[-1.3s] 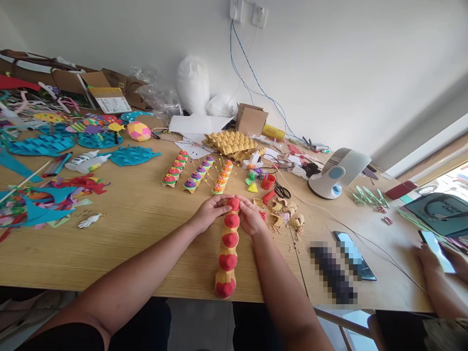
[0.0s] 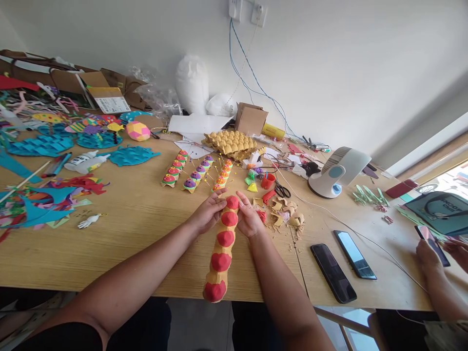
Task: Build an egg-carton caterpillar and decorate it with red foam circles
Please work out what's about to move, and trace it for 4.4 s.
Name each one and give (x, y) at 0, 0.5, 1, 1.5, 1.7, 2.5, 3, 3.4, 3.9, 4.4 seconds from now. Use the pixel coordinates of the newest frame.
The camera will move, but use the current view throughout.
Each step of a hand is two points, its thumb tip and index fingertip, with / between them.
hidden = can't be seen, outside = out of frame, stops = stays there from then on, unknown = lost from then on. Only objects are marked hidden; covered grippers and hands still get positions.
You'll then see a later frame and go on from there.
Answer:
egg-carton strip with red tops: (223, 248) (221, 247) (228, 251) (230, 252) (230, 252) (228, 257) (227, 258) (228, 254) stops
right hand: (238, 202)/(238, 193) (237, 204)/(236, 194) (239, 203)/(238, 198) (240, 202)/(240, 198) (240, 200)/(239, 198) (236, 202)/(232, 200) (231, 206)/(231, 201) (233, 203)/(234, 200) stops

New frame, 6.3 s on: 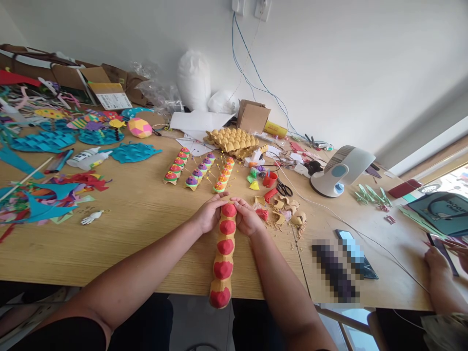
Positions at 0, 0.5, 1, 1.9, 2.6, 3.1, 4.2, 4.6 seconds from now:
egg-carton strip with red tops: (224, 253) (226, 255) (226, 253) (221, 247) (217, 249) (215, 250) (224, 247) (231, 243)

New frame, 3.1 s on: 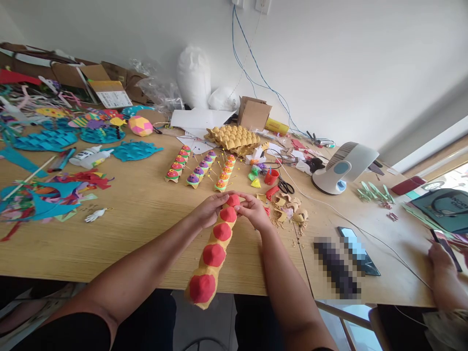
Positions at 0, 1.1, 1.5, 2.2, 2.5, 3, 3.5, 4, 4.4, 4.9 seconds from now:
egg-carton strip with red tops: (217, 247) (227, 244) (234, 240) (233, 235) stops
green clay in plastic wrapper: (255, 170) (255, 170) (255, 170) (255, 170) (255, 170) (255, 170) (255, 170) (255, 170) (254, 168) (264, 180)
left hand: (231, 196)/(236, 193) (234, 198)/(234, 192) (232, 193)/(234, 194) (229, 193)/(232, 195) (230, 202)/(232, 196) (229, 202)/(234, 198) (233, 205)/(237, 201) (235, 206)/(238, 203) (236, 206)/(238, 203) (235, 201)/(238, 200)
right hand: (234, 207)/(232, 194) (238, 198)/(236, 190) (237, 198)/(235, 194) (243, 197)/(240, 197) (249, 195)/(247, 202) (271, 193)/(271, 186) (287, 197)/(283, 190) (251, 186)/(250, 181) (250, 177)/(252, 176) (263, 181)/(271, 188)

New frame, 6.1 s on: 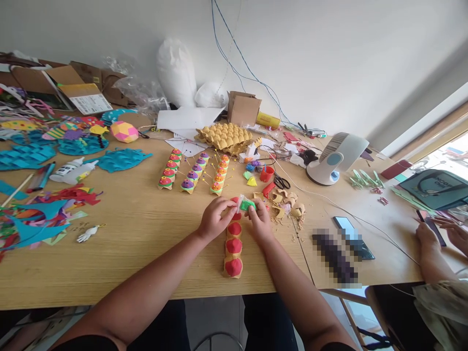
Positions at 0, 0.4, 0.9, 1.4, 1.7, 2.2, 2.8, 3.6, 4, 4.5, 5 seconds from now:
left hand: (234, 208)/(237, 206) (236, 210)/(238, 207) (235, 209)/(237, 208) (237, 211)/(239, 211) (235, 210)/(235, 211) (235, 208)/(235, 212) (239, 214)/(238, 213) (240, 214)/(240, 214) (237, 211)/(237, 211) (235, 212)/(237, 212) (233, 213)/(234, 217)
right hand: (249, 205)/(247, 204) (245, 208)/(243, 205) (246, 208)/(243, 201) (248, 208)/(247, 217) (249, 207)/(247, 213) (250, 206)/(258, 200) (237, 215)/(247, 215) (242, 212)/(243, 210) (244, 213)/(242, 213) (241, 214)/(239, 213) (240, 216)/(233, 215)

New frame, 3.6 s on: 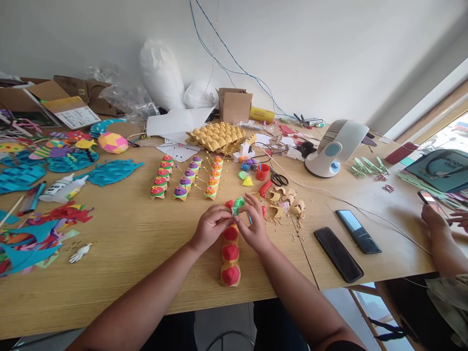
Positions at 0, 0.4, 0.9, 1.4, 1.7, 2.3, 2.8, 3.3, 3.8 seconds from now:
green clay in plastic wrapper: (238, 206) (238, 207) (235, 206) (232, 209) (229, 208) (239, 210) stops
left hand: (234, 219)/(234, 219) (230, 216)/(231, 216) (229, 217)/(231, 217) (227, 219)/(227, 222) (219, 212)/(220, 215) (226, 212)/(225, 212) (228, 214)/(232, 208) (230, 218)/(235, 208) (230, 217)/(231, 219)
right hand: (236, 217)/(237, 215) (237, 218)/(235, 218) (235, 219)/(232, 219) (234, 222)/(226, 221) (234, 222)/(229, 221) (240, 210)/(242, 207) (236, 215)/(239, 209) (239, 212)/(241, 210) (240, 210)/(243, 210)

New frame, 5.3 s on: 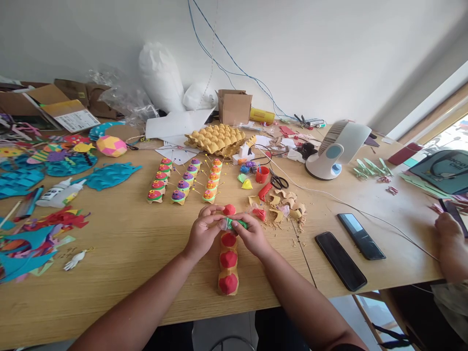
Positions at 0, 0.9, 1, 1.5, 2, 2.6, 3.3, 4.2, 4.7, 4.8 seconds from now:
green clay in plastic wrapper: (235, 223) (234, 223) (236, 224) (239, 223) (239, 221) (239, 217) (241, 222) (243, 221) stops
small piece of green clay: hidden hidden hidden hidden (222, 221) (214, 219) (225, 227) (230, 226) stops
left hand: (225, 220)/(228, 219) (229, 223)/(229, 223) (228, 223)/(230, 223) (229, 225)/(231, 219) (224, 221)/(226, 220) (214, 218)/(216, 215) (228, 227)/(231, 227) (231, 226)/(236, 223) stops
right hand: (232, 222)/(228, 222) (238, 218)/(237, 216) (240, 217)/(238, 216) (233, 223)/(234, 219) (234, 222)/(236, 218) (245, 211)/(244, 210) (235, 219)/(235, 216) stops

